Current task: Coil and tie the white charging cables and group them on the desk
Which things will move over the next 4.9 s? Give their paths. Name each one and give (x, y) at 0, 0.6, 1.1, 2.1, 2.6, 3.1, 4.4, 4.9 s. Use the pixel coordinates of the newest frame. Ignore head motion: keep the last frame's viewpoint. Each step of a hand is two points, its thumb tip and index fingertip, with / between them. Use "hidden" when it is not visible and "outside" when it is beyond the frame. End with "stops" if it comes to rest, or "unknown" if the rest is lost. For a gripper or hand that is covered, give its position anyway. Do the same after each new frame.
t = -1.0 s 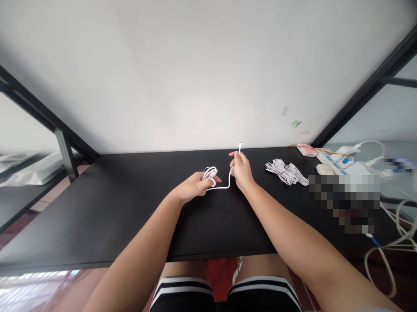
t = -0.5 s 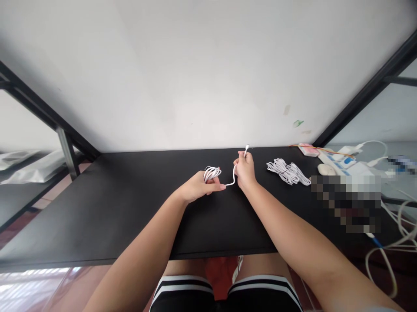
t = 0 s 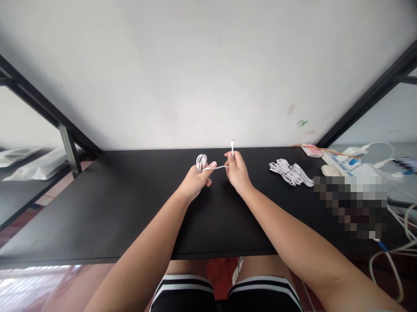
white charging cable: (205, 164) (202, 163) (182, 155) (204, 157) (205, 160) (213, 159) (213, 158) (212, 162)
left hand: (218, 166)/(209, 174) (219, 166)/(211, 164) (193, 153)/(189, 163) (205, 158)/(206, 169) (202, 155)/(207, 170) (214, 160)/(214, 170) (216, 161)/(216, 169) (215, 165)/(213, 170)
right hand: (230, 154)/(226, 158) (214, 167)/(211, 168) (221, 165)/(219, 165) (215, 166)/(214, 169) (213, 167)/(211, 171) (214, 165)/(211, 166) stops

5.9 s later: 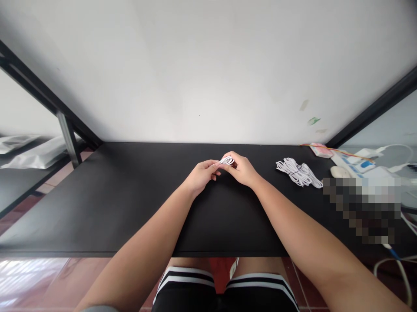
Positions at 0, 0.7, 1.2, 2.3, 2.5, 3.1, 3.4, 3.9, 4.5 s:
white charging cable: (225, 161) (223, 162) (224, 164) (224, 163) (225, 163) (220, 159) (221, 158) (218, 166) (218, 167)
left hand: (223, 164)/(224, 166) (222, 163)/(219, 164) (223, 165)/(218, 165) (221, 163)/(216, 166) (221, 163)/(217, 164) (220, 161)/(217, 161) (221, 161)/(218, 161) (221, 165)/(218, 165) (222, 166)/(219, 166)
right hand: (220, 166)/(222, 162) (224, 158)/(222, 156) (225, 160)/(223, 161) (220, 167)/(220, 164) (221, 166)/(220, 164) (220, 164)/(221, 163) (220, 164)/(221, 164) (223, 168)/(222, 169) (222, 168)/(220, 166)

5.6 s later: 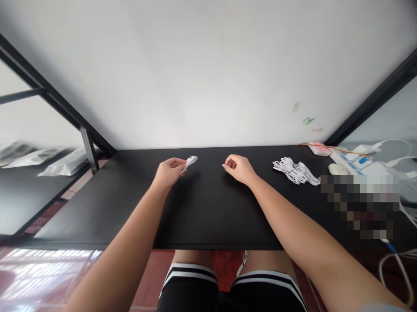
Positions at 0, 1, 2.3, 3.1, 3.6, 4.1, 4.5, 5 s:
white charging cable: (189, 162) (149, 186) stops
left hand: (190, 165)/(186, 164) (218, 168)/(214, 158) (217, 177)/(211, 164) stops

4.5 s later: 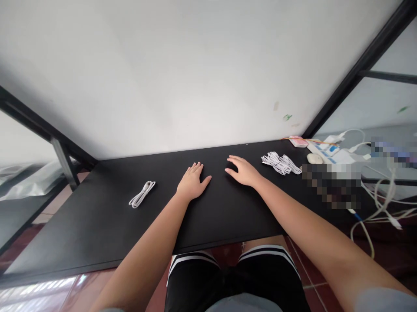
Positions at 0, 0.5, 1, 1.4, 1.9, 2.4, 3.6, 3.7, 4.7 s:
white charging cable: hidden (282, 165) (282, 164) (258, 144) (215, 170) (214, 170) (214, 170) (215, 169) (223, 159)
black twist tie: hidden hidden hidden (257, 143) (214, 169) (214, 169) (214, 169) (214, 169) hidden
left hand: (211, 177)/(203, 165) (210, 176)/(203, 165) (209, 176)/(205, 165) (209, 172)/(206, 165) (211, 169)/(210, 167) (211, 168)/(211, 169) (212, 168)/(211, 168) (213, 169)/(212, 168) (204, 166)/(204, 168)
right hand: (227, 168)/(227, 160) (281, 168)/(284, 162) (287, 162)/(288, 163) (264, 142)/(264, 144) (218, 163)/(217, 168) (215, 171)/(214, 169) (215, 171)/(219, 170) (216, 170)/(219, 169) (225, 160)/(230, 158)

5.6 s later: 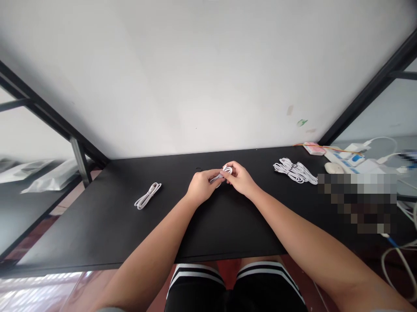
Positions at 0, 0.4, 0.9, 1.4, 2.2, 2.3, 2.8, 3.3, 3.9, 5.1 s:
left hand: (224, 179)/(225, 173) (220, 174)/(220, 173) (221, 176)/(221, 174) (223, 178)/(219, 176) (219, 177)/(218, 176) (218, 176)/(219, 174) (213, 169)/(215, 170) (204, 164)/(207, 167) (201, 164)/(205, 166) (200, 161)/(203, 163)
right hand: (221, 173)/(224, 170) (224, 170)/(223, 167) (223, 173)/(222, 173) (221, 177)/(220, 178) (223, 186)/(220, 180) (224, 184)/(221, 176) (228, 178)/(224, 174) (233, 174)/(232, 171) (235, 165)/(239, 161) (250, 153)/(244, 158)

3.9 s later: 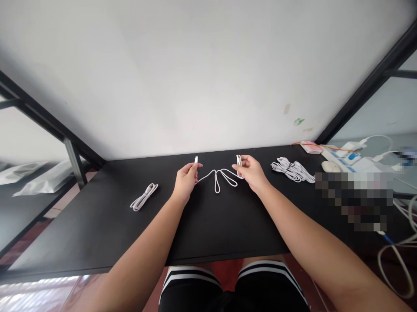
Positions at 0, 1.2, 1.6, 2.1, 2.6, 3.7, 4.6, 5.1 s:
white charging cable: (220, 178) (223, 179) (219, 178) (219, 178) (220, 182) (225, 196) (219, 179) (220, 183)
left hand: (198, 163)/(202, 166) (196, 161)/(200, 163) (205, 163)/(206, 165) (205, 164)/(206, 167) (198, 161)/(199, 164) (200, 162)/(209, 164) (203, 165)/(204, 167) (205, 186)/(192, 184)
right hand: (232, 164)/(237, 160) (247, 153)/(241, 158) (232, 161)/(230, 168) (231, 163)/(229, 169) (234, 161)/(230, 158) (233, 161)/(222, 166) (239, 156)/(234, 159) (237, 167)/(241, 170)

